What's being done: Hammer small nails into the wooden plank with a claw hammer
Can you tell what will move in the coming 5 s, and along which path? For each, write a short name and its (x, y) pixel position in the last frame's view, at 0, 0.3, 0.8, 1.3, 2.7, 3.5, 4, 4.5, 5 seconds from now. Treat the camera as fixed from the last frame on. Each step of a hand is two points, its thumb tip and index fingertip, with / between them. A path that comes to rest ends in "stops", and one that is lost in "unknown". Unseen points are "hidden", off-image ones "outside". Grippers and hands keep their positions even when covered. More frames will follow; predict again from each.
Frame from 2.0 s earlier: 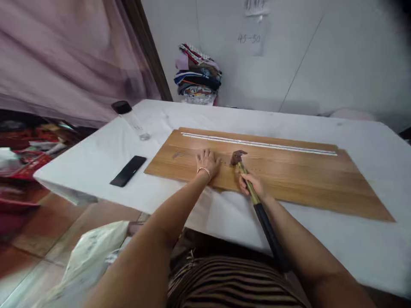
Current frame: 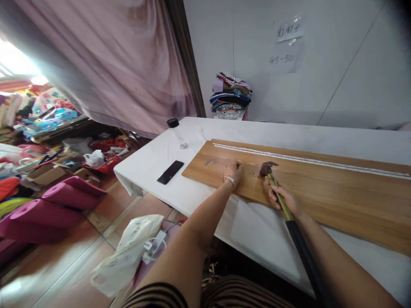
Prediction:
left hand: (240, 166)/(241, 167) (234, 163)/(237, 165) (216, 162)/(217, 160) (242, 153)/(244, 154) (246, 157)/(245, 156) stops

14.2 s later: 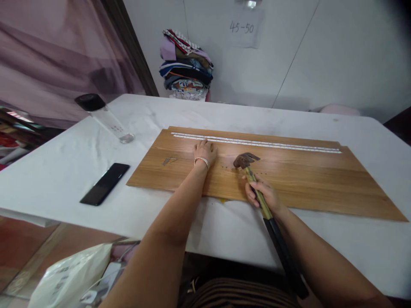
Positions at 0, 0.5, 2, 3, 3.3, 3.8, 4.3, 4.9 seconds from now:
left hand: (215, 148)/(214, 145) (214, 148)/(214, 145) (214, 148)/(214, 146) (214, 148)/(214, 145) (214, 148)/(214, 145) (215, 147)/(213, 145) (214, 147)/(213, 146) (210, 155)/(209, 156)

